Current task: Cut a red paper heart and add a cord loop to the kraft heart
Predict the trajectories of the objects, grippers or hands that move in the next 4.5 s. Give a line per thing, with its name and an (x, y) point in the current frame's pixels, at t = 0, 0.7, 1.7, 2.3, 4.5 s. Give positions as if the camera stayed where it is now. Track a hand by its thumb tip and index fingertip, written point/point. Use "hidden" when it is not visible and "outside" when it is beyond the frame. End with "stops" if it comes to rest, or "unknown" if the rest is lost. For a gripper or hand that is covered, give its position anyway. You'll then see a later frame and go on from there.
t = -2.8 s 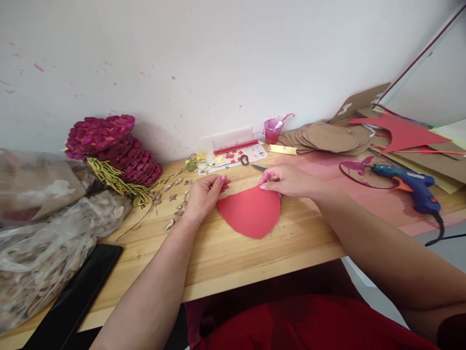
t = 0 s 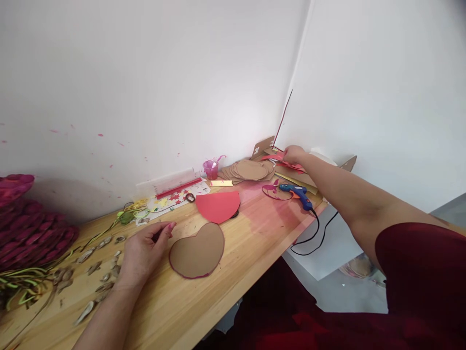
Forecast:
red paper offcut sheet: (280, 159) hidden (251, 167) (251, 167) hidden
long multicolored cord: (285, 161) (267, 158) (236, 181) (221, 179) (239, 198)
left hand: (174, 226)/(173, 228) (175, 226)/(174, 228) (184, 229)/(181, 224) (174, 223)/(172, 227) (167, 222)/(164, 224)
right hand: (278, 162)/(282, 161) (249, 144)/(250, 144) (186, 226)/(183, 227) (231, 181)/(226, 175) unknown

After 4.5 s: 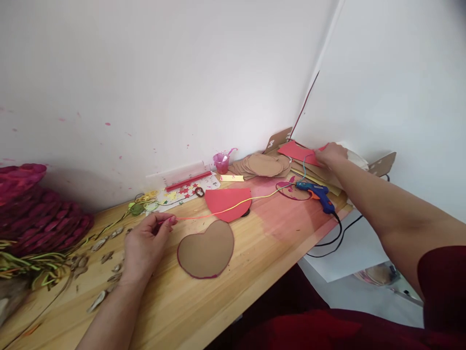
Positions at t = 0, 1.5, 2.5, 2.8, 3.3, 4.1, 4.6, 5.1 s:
long multicolored cord: (251, 198) (225, 175) (234, 169) (237, 167) (233, 172) (236, 183) (242, 179) (235, 186)
left hand: (173, 219)/(171, 219) (177, 219)/(181, 211) (192, 202)/(196, 209) (208, 207)/(205, 213) (185, 197)/(186, 195) (192, 200)/(194, 203) (208, 207)/(207, 211) (201, 206)/(202, 209)

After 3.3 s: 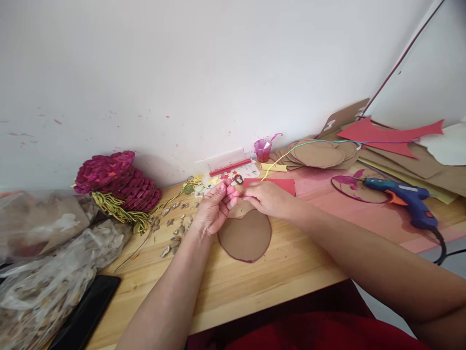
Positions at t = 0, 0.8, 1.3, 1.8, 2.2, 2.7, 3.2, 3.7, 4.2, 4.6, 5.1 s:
rounded red paper cutout: (277, 185) (277, 185) (277, 185) (269, 194) (263, 193) (257, 196) stops
long multicolored cord: (278, 160) (281, 173) (289, 169) (279, 177) (281, 169) (277, 168) (274, 172) (275, 170) (273, 175) (278, 172) (279, 173)
black-handled scissors: (288, 204) (288, 204) (288, 204) (288, 204) (288, 204) (280, 200) (298, 171) (263, 193) (265, 196) (267, 198) (269, 203)
left hand: (228, 183)/(228, 182) (234, 187)/(236, 190) (249, 196)/(247, 199) (242, 193)/(243, 196) (243, 194)/(244, 199) (248, 196)/(247, 201) (245, 194)/(246, 200) (234, 190)/(236, 192) stops
right hand: (245, 197)/(246, 203) (242, 202)/(243, 208) (246, 188)/(248, 195) (289, 170)/(296, 176) (281, 177)/(288, 185) (270, 197)/(265, 191) (297, 175)/(316, 178) (250, 202)/(271, 202) unknown

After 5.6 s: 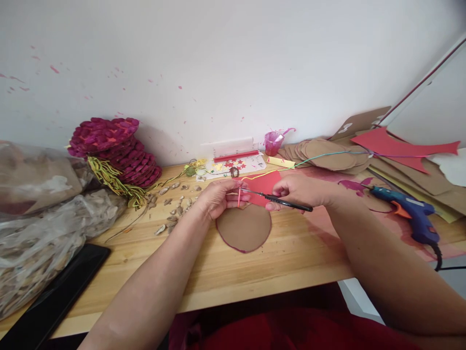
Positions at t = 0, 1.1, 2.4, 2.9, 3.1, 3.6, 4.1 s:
long multicolored cord: (287, 167) (290, 166) (304, 162) (298, 171) (295, 184) (297, 187) (316, 159)
short pink-orange cord piece: hidden hidden (255, 182) (260, 190) (270, 199) (256, 198) (250, 215)
black-handled scissors: (277, 200) (273, 198) hidden (308, 179) stops
left hand: (241, 183)/(245, 186) (244, 185)/(248, 187) (242, 172)/(244, 174) (251, 184)/(252, 183) (250, 185)/(250, 184) (238, 176)/(238, 177) (268, 195)/(265, 199)

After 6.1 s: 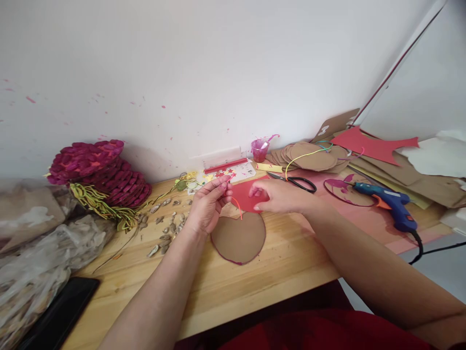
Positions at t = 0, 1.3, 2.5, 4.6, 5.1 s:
short pink-orange cord piece: (237, 205) (237, 191) (236, 192) (250, 196) (252, 200)
left hand: (229, 184)/(228, 178) (239, 190)/(234, 178) (241, 188)/(236, 178) (238, 197)/(250, 190) (235, 199)/(248, 193)
right hand: (255, 206)/(250, 198) (243, 186)/(244, 191) (239, 186)/(239, 195) unknown

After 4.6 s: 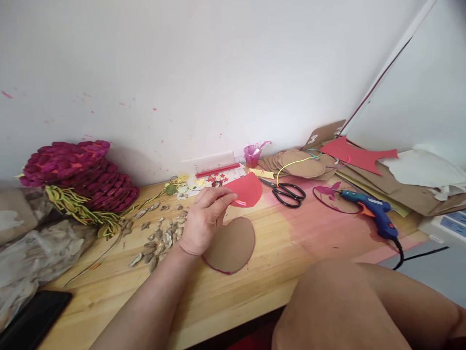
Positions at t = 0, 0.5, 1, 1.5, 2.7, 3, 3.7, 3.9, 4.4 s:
short pink-orange cord piece: (239, 202) (240, 206) (233, 191) (224, 196) (222, 198) (221, 198) (224, 196) stops
left hand: (227, 204)/(239, 197) (224, 205)/(237, 199) (219, 190)/(220, 182) (234, 201)/(235, 202) (235, 204)/(231, 207) (235, 204)/(231, 206) (233, 202)/(232, 205) (233, 202)/(229, 206) (233, 204)/(231, 209)

